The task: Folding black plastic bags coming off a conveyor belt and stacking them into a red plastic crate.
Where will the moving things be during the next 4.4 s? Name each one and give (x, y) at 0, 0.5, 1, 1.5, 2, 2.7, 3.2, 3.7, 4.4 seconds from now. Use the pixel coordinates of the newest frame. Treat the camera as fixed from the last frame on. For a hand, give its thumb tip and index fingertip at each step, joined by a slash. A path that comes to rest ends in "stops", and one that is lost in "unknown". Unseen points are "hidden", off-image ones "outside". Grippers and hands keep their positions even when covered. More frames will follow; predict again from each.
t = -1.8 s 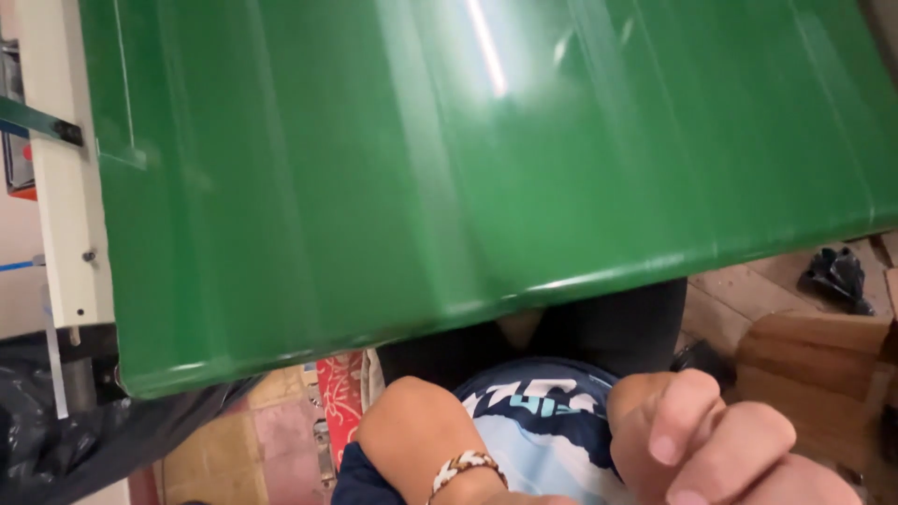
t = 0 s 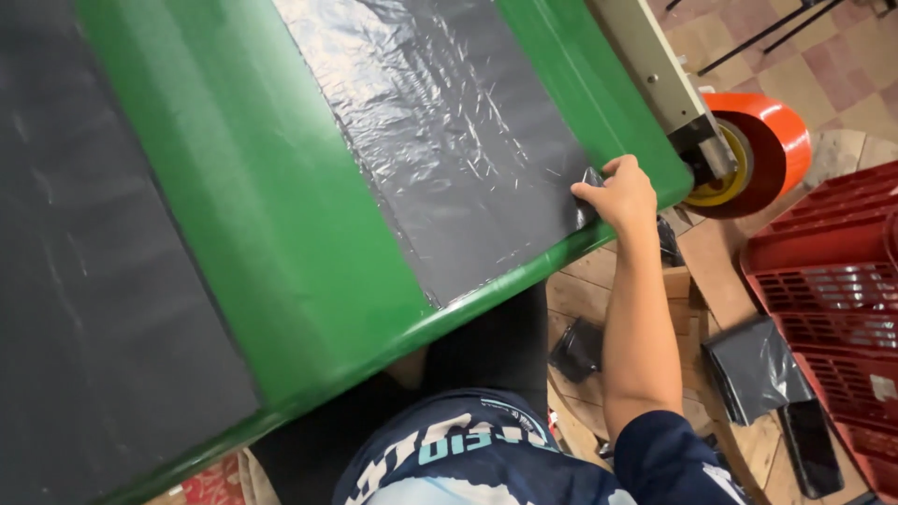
black plastic bag: (442, 126) (450, 136) (454, 135) (432, 100) (452, 86) (451, 179) (439, 148) (448, 154) (433, 192)
right hand: (573, 192)/(611, 174) (574, 179)/(597, 169) (559, 181)/(596, 156) (564, 180)/(583, 146) (606, 165)/(607, 158) (544, 114)/(559, 115) (506, 71)/(521, 68) (476, 81)/(488, 70) (528, 223)/(521, 211)

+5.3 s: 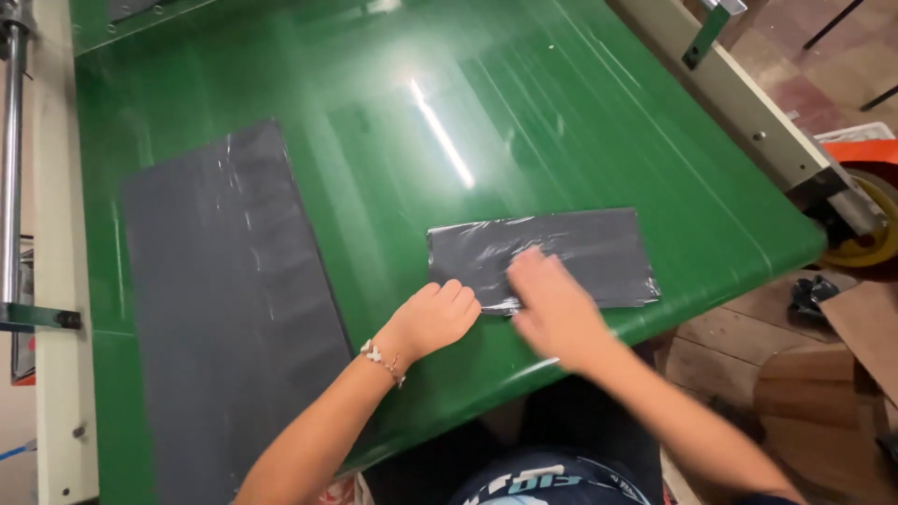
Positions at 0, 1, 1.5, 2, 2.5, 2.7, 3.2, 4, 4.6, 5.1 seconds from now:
black plastic bag: (544, 257) (558, 277) (541, 260) (554, 259) stops
black plastic bag: (227, 323) (227, 323) (227, 323) (227, 323) (223, 324) (228, 324) (294, 322) (348, 276) (348, 270) (356, 269)
left hand: (463, 308)/(458, 316) (517, 265)/(496, 267) (482, 301)/(457, 278) (388, 458)/(331, 408) (324, 439)/(322, 415) (324, 432)/(312, 412) outside/(247, 487) (214, 284)/(203, 277) (205, 284)/(184, 275) (203, 289)/(175, 271)
right hand: (517, 313)/(514, 265) (598, 303)/(588, 289) (504, 306)/(499, 256) (367, 407)/(342, 374) (358, 392)/(302, 378) (343, 386)/(308, 392) (394, 391)/(375, 388) (363, 202)/(361, 196) (338, 190)/(331, 152) (341, 193)/(343, 167)

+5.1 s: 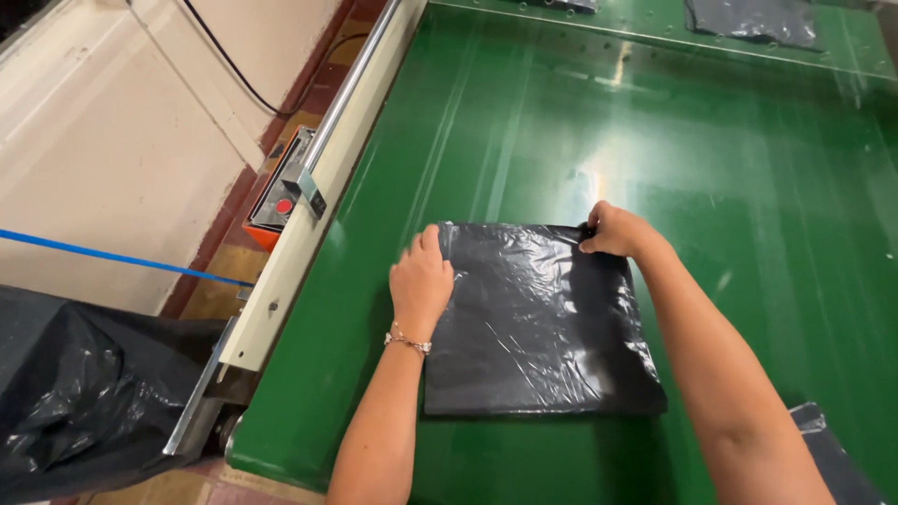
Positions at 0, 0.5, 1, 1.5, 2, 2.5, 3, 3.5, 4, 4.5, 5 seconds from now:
black plastic bag: (835, 460) (835, 460) (835, 460) (835, 460) (835, 460) (835, 460) (835, 460) outside outside outside outside
black plastic bag: (537, 317) (540, 349) (530, 385) (541, 390) (597, 460) (595, 406) outside outside outside outside outside
left hand: (443, 262)/(433, 231) (512, 338)/(514, 305) (434, 413)/(443, 370) (451, 452)/(452, 430) (576, 499)/(555, 503) (547, 379)/(524, 381) (695, 452)/(686, 432) (794, 440)/(767, 422) (855, 502)/(865, 476) unknown
right hand: (581, 248)/(594, 224) (603, 289)/(606, 285) (627, 423)/(624, 423) (607, 435)/(613, 427) outside (613, 427)/(593, 412) outside/(791, 483) outside outside outside outside

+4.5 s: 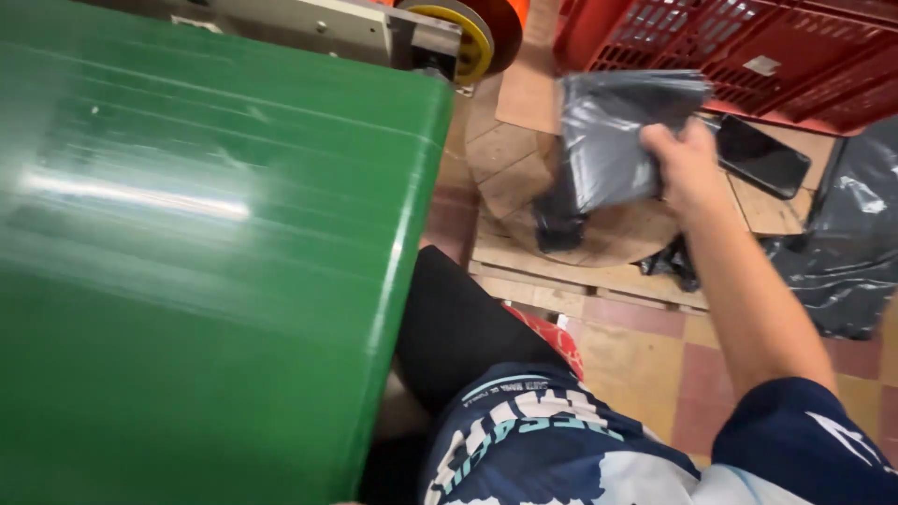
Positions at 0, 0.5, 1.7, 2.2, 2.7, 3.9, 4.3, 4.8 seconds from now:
black plastic bag: (624, 144) (666, 158) hidden hidden hidden hidden hidden hidden
black plastic bag: (624, 136) (667, 148) (597, 237) stops
black plastic bag: hidden hidden (155, 314) (125, 336) (122, 492) (212, 353) (192, 392) (231, 419)
right hand: (644, 129)/(655, 117) (692, 144)/(697, 141) (364, 205)/(372, 144) (317, 184)/(304, 154) (386, 278)/(354, 268) (201, 231)/(174, 186) (181, 260)/(167, 249) (341, 315)/(330, 324)

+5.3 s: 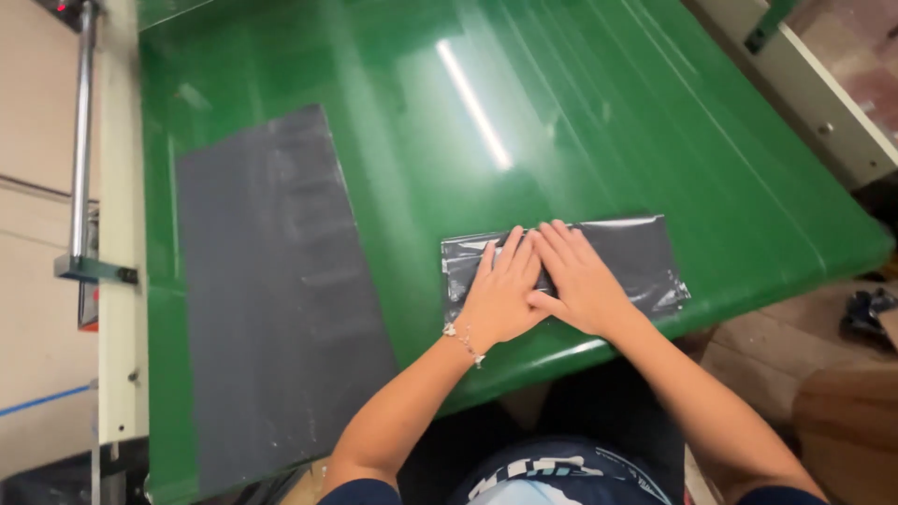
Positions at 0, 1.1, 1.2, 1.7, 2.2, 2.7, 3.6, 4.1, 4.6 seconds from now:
black plastic bag: (564, 269) (569, 276) (578, 281) (474, 298) (598, 255) stops
black plastic bag: (281, 295) (281, 295) (281, 295) (281, 295) (281, 295) (266, 303) (251, 299) (269, 296) (322, 315)
left hand: (551, 302)/(539, 249) (494, 230)/(526, 268) (528, 273)/(505, 280) (421, 296)/(413, 310) (497, 374)/(463, 311) (412, 423)/(381, 383) (346, 386)/(343, 383) (269, 431)/(269, 416) (284, 420)/(281, 410)
right hand: (523, 300)/(536, 235) (589, 333)/(573, 331) (591, 308)/(574, 308) (514, 326)/(522, 304) (550, 290)/(557, 241) (407, 371)/(383, 346) (407, 364)/(357, 333) (361, 356)/(346, 345) (466, 362)/(444, 343)

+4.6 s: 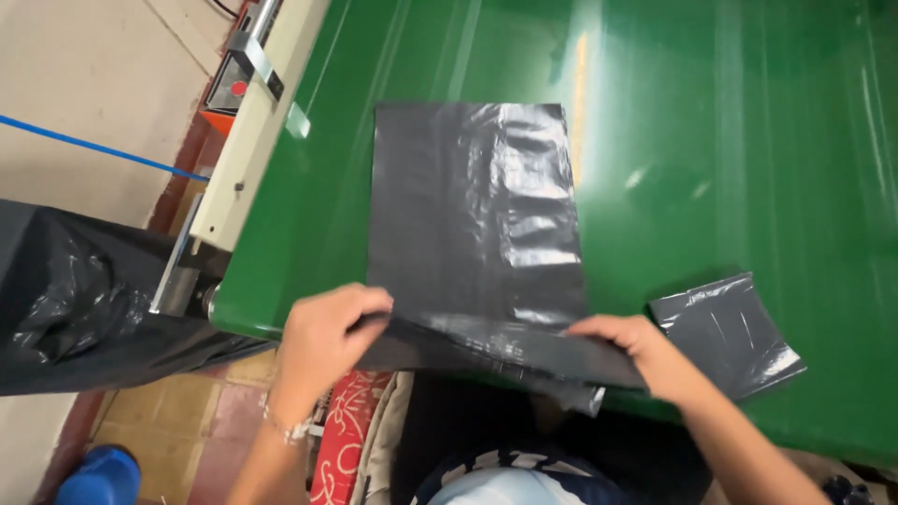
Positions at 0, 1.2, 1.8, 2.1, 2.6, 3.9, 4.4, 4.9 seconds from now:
black plastic bag: (727, 334) (727, 334) (727, 334) (727, 334) (727, 334) (727, 334) (717, 359) (747, 374)
black plastic bag: (477, 245) (477, 210) (464, 236) (468, 243) (470, 234) (627, 305) (750, 349) (778, 365)
left hand: (385, 320)/(395, 310) (426, 131)/(409, 113) (398, 270)/(403, 227) (361, 277)/(363, 241) (387, 274)/(381, 279) (597, 296)/(587, 275) (719, 301)/(697, 288) (758, 324)/(757, 298)
right hand: (582, 365)/(565, 335) (531, 141)/(542, 119) (550, 262)/(548, 265) (550, 273)/(550, 273) (533, 275)/(528, 256) (632, 338)/(666, 310) (760, 372)/(830, 358) (789, 376)/outside

